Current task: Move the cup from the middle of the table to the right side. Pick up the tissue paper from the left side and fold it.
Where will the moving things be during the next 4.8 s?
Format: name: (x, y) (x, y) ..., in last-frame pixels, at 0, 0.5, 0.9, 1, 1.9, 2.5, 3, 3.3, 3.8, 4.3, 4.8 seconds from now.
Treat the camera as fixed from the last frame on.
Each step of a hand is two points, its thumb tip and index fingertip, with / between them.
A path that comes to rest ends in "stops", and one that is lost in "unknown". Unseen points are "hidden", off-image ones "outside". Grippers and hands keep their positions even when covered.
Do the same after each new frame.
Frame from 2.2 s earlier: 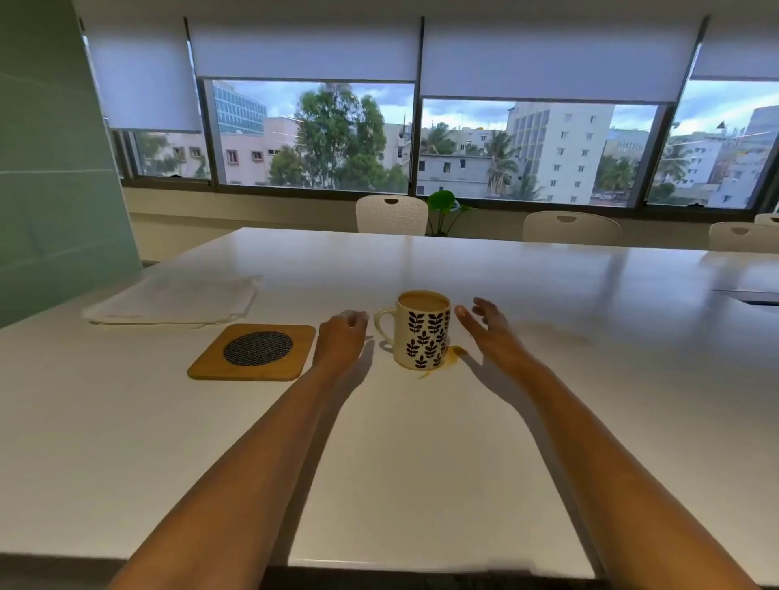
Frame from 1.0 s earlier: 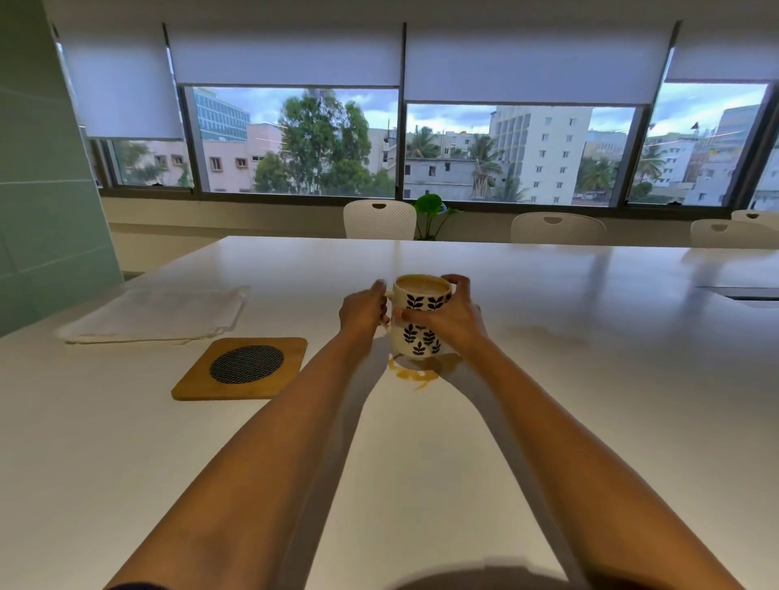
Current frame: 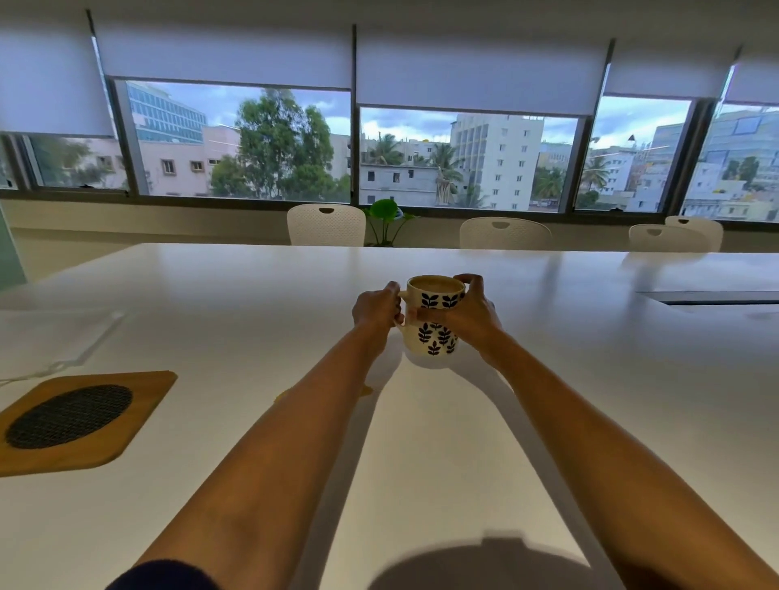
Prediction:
cream mug with black leaf pattern: (433, 316) (445, 333) stops
left hand: (392, 286)/(402, 304) (406, 305)/(418, 322) (406, 308)/(418, 324) (406, 308)/(419, 325) (381, 286)/(379, 297) (73, 258)/(80, 263) outside outside outside outside outside
right hand: (411, 309)/(452, 280) (424, 326)/(464, 297) (423, 331)/(464, 299) (423, 330)/(464, 299) (426, 295)/(471, 263) (175, 253)/(185, 251) outside outside outside outside outside

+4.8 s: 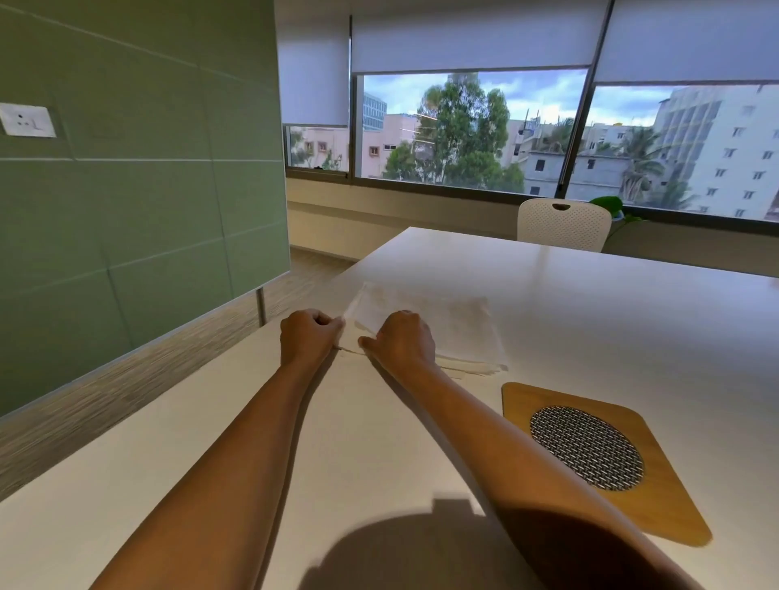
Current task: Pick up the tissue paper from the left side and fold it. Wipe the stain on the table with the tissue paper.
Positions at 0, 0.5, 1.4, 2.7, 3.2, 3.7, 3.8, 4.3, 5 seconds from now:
white tissue paper sheet: (416, 328) (406, 287) (388, 323) (574, 329) (688, 364) outside outside outside (736, 454)
left hand: (339, 315)/(332, 324) (336, 311)/(329, 318) (371, 315)/(357, 312) (708, 293)/(647, 298) outside outside outside (759, 464)/(713, 442) (777, 444)/(711, 425)
right hand: (361, 334)/(384, 327) (417, 265)/(422, 262) (410, 315)/(413, 295) (670, 326)/(654, 300) outside outside outside outside outside

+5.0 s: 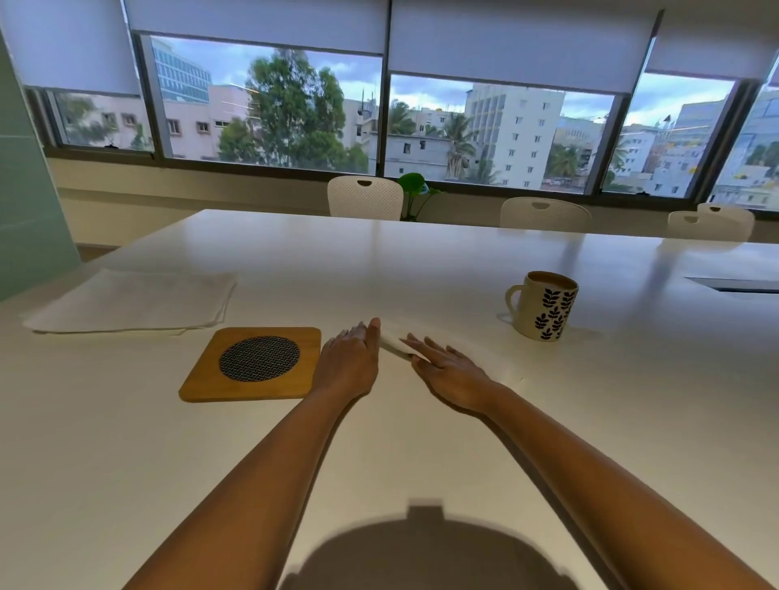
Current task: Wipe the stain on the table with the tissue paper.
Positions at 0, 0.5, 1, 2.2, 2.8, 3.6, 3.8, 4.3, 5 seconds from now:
white tissue paper sheet: (416, 346) (431, 381) (461, 381) (419, 344) (405, 342) (498, 309) (509, 336) (479, 359) (400, 348)
left hand: (374, 325)/(364, 326) (371, 312)/(373, 320) (368, 314)/(368, 324) (374, 290)/(416, 325) (381, 287)/(404, 317) (373, 320)/(379, 314) (375, 338)/(374, 330) (373, 344)/(370, 338) (382, 338)/(369, 328)
right hand: (412, 358)/(400, 336) (409, 410)/(385, 378) (472, 412)/(441, 398) (452, 321)/(437, 305) (449, 327)/(428, 332) (510, 300)/(514, 294) (508, 339)/(506, 318) (455, 355)/(469, 335) (385, 356)/(377, 337)

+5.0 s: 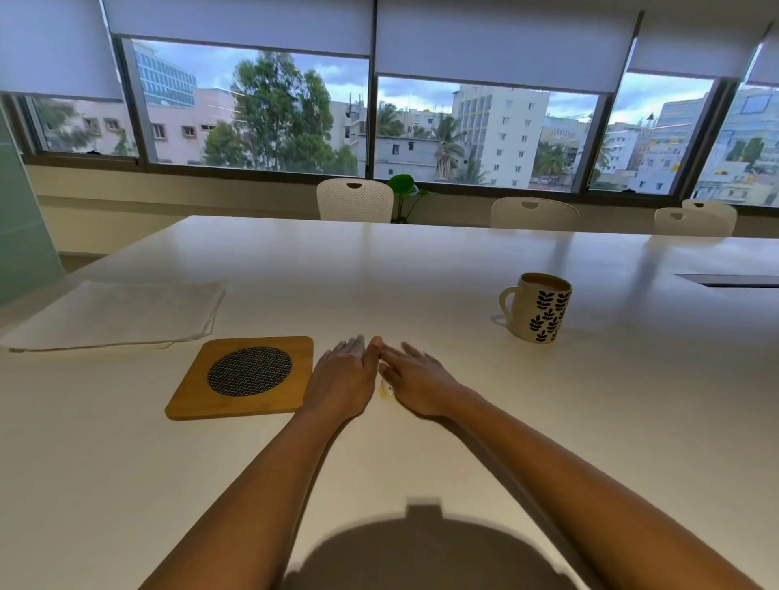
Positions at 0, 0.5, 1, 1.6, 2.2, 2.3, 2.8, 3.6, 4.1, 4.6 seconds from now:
white tissue paper sheet: (396, 355) (398, 356) (427, 388) (454, 412) (460, 385) (460, 385) (452, 386) (432, 356) (379, 332) (486, 347)
left hand: (376, 346)/(363, 335) (377, 342)/(370, 339) (375, 343)/(367, 356) (374, 342)/(365, 351) (367, 330)/(374, 354) (369, 333)/(371, 357) (369, 356)/(365, 340) (376, 348)/(366, 338) (366, 351)/(358, 326) (372, 352)/(363, 339)
right hand: (381, 364)/(371, 344) (397, 363)/(383, 342) (440, 395)/(412, 379) (466, 420)/(448, 390) (510, 356)/(498, 332) (500, 333)/(483, 310) (450, 408)/(438, 375) (431, 373)/(419, 350) (358, 361)/(354, 334) (486, 357)/(487, 341)

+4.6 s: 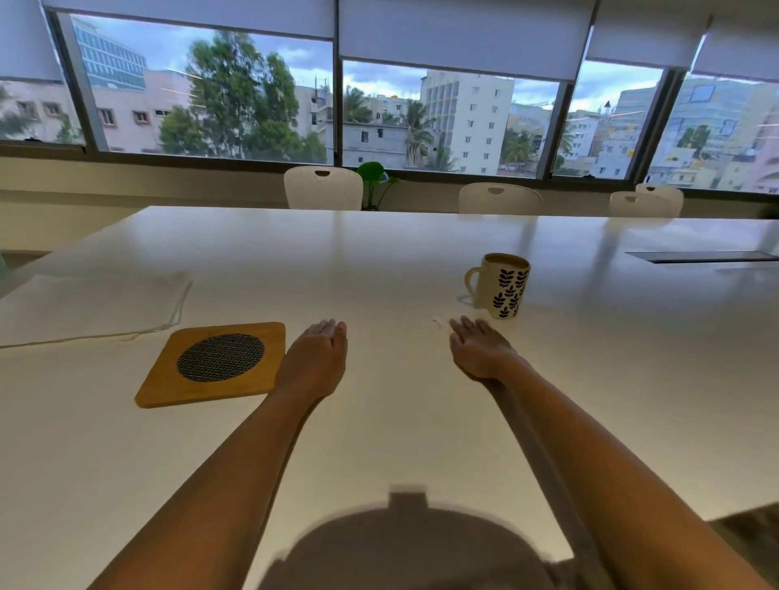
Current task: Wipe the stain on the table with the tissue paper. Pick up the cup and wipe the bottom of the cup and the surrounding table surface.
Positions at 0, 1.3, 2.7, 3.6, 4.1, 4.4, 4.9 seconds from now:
white tissue paper sheet: (453, 325) (519, 387) (349, 326) (434, 349) (466, 306) (520, 280) (580, 289)
left hand: (344, 333)/(335, 322) (335, 329)/(338, 340) (341, 332)/(339, 319) (347, 341)/(343, 333) (349, 340)/(344, 337) (391, 319)/(384, 308) (519, 280)/(488, 243)
right hand: (453, 333)/(454, 319) (537, 406)/(509, 373) (337, 350)/(326, 332) (438, 359)/(436, 344) (480, 295)/(460, 287) (523, 266)/(508, 269) (575, 291)/(565, 294)

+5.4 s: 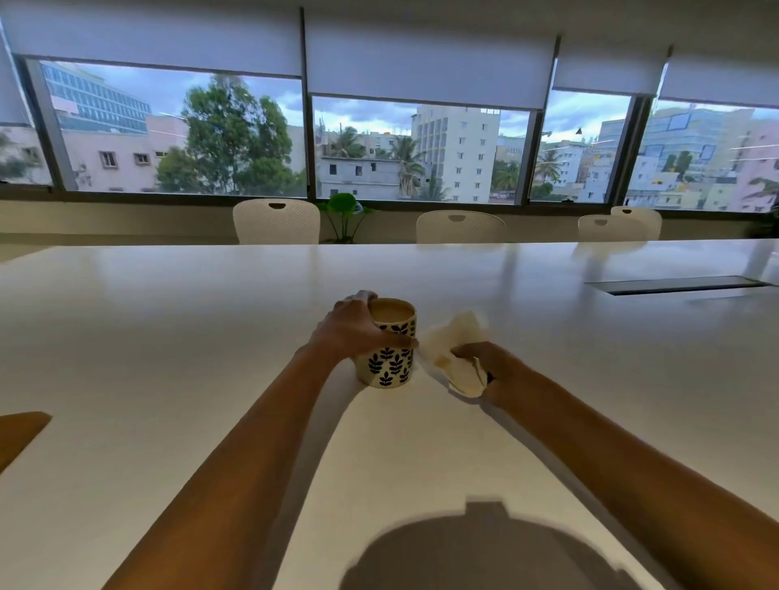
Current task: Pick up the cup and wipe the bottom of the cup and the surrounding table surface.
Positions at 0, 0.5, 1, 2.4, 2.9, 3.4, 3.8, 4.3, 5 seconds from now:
cream mug with black leaf pattern: (387, 344) (387, 334) (384, 292) (375, 286) (366, 283) (372, 281) (384, 284) (376, 285) (370, 284)
white tissue paper sheet: (455, 353) (452, 347) (404, 364) (353, 357) (406, 353) (398, 354) (383, 359) (372, 358) (374, 364)
left hand: (413, 342)/(375, 296) (418, 322)/(372, 284) (417, 270)/(366, 257) (411, 262)/(357, 253) (400, 258)/(347, 253) (407, 255)/(356, 250) (420, 259)/(367, 249) (412, 259)/(360, 252) (406, 258)/(354, 247)
right hand: (449, 355)/(449, 348) (442, 347)/(449, 343) (396, 354)/(392, 348) (353, 331)/(346, 326) (399, 351)/(402, 332) (394, 329)/(381, 325) (374, 331)/(377, 320) (364, 338)/(365, 317) (367, 338)/(376, 327)

